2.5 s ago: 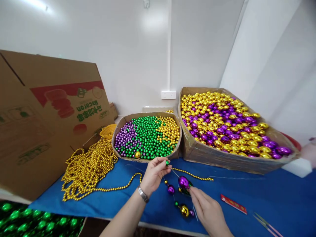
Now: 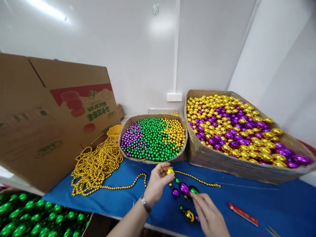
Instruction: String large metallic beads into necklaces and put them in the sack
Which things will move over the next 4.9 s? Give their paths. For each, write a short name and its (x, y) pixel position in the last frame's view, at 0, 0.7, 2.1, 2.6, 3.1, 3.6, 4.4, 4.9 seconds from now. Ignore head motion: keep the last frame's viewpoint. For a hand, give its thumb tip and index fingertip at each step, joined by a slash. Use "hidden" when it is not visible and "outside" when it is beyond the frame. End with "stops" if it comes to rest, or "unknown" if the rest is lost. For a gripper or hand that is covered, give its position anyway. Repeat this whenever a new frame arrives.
partly strung bead necklace: (175, 193) (175, 193) (175, 193) (175, 193) (175, 193) (175, 193) (189, 204) (178, 192)
long threading needle: (180, 184) (181, 184) (181, 179) (191, 183) (214, 177) (225, 195) (229, 184) (250, 177)
large purple bead: (184, 189) (185, 188) (191, 191) (196, 189) (219, 182) (230, 201) (218, 215) (232, 222)
small green bead: (177, 181) (178, 181) (184, 182) (188, 181) (211, 174) (225, 194) hidden hidden
large gold bead: (170, 172) (170, 174) (176, 173) (180, 173) (204, 166) (219, 186) (228, 205) (239, 212)
small purple bead: hidden hidden (168, 164) (174, 166) (195, 161) (212, 181) (226, 195) (235, 205)
left hand: (174, 175)/(170, 165) (175, 179)/(170, 165) (167, 162)/(168, 159) (177, 168)/(177, 163) (195, 161)/(195, 158) (212, 181)/(212, 177) (232, 179)/(234, 180) (208, 216)/(205, 190)
right hand: (195, 202)/(189, 194) (195, 196)/(196, 193) (197, 195)/(197, 193) (204, 194)/(204, 191) (227, 189)/(226, 186) (235, 206)/(233, 202) (225, 192)/(217, 184) (248, 184)/(237, 183)

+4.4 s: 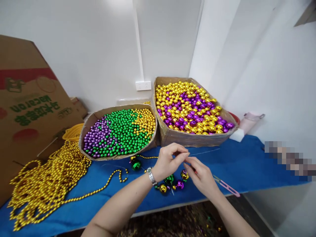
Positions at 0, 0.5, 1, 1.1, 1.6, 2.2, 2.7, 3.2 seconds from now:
partly strung bead necklace: (158, 186) (150, 177) (134, 173) (128, 171) (131, 182) (116, 187) (111, 183) (115, 182)
long threading needle: (187, 158) (200, 147) (231, 141) (218, 145) (201, 154) (260, 142) (269, 147) (182, 152)
large purple bead: (180, 185) (189, 186) (162, 171) (156, 172) (156, 174) (147, 177) (140, 179) (140, 180)
small green bead: hidden hidden (168, 170) (162, 172) hidden hidden hidden hidden
large gold bead: (185, 175) (192, 178) (176, 169) (169, 171) (163, 173) (158, 175) hidden hidden
small purple bead: (186, 167) (192, 171) (182, 168) (174, 171) hidden hidden (160, 182) (164, 186)
left hand: (187, 154)/(189, 154) (176, 187)/(173, 167) (131, 175)/(137, 172) (126, 175)/(133, 167) (177, 188)/(176, 180) (163, 177)/(164, 172) (163, 184)/(161, 176) (173, 163)/(176, 157)
right hand: (185, 165)/(180, 160) (199, 154)/(193, 154) (223, 149)/(218, 149) (212, 155)/(206, 155) (197, 164)/(191, 163) (239, 149)/(235, 150) (268, 147)/(258, 148) (188, 158)/(188, 156)

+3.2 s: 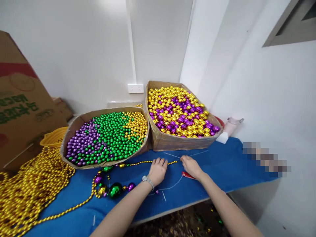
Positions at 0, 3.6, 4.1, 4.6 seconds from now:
long threading needle: (174, 156) hidden hidden (148, 192)
left hand: (165, 168)/(168, 161) (118, 174)/(121, 174) (119, 174)/(122, 174) (129, 191)/(124, 170)

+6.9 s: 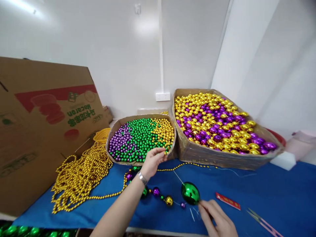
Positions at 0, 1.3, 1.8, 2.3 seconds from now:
long threading needle: (179, 178) (181, 183) (197, 178) (237, 161)
large green bead: (190, 193) (190, 192) (197, 196) (207, 198)
small gold bead: (165, 153) (176, 176) (195, 188) (212, 199)
left hand: (164, 151)/(166, 149) (177, 174)/(176, 172) (197, 170)/(199, 172) (209, 207)/(213, 199)
right hand: (201, 208)/(197, 202) (200, 206)/(195, 200) (201, 187)/(195, 184) (233, 168)/(225, 169)

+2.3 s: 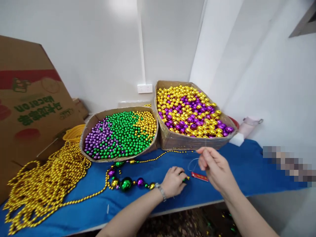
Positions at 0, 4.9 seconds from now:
partly strung bead necklace: (116, 184) (120, 179)
large green bead: (184, 179) (159, 169)
small gold bead: (188, 178) (166, 170)
left hand: (186, 185)/(189, 178) (174, 118)/(176, 111)

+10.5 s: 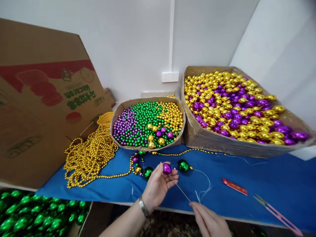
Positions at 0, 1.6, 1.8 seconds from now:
long threading needle: (183, 193) hidden (173, 173)
large purple bead: (167, 169) hidden (184, 187)
small green bead: hidden (145, 134) (158, 149)
left hand: (162, 163)/(169, 163) (148, 138)/(149, 135) (156, 147)/(158, 145)

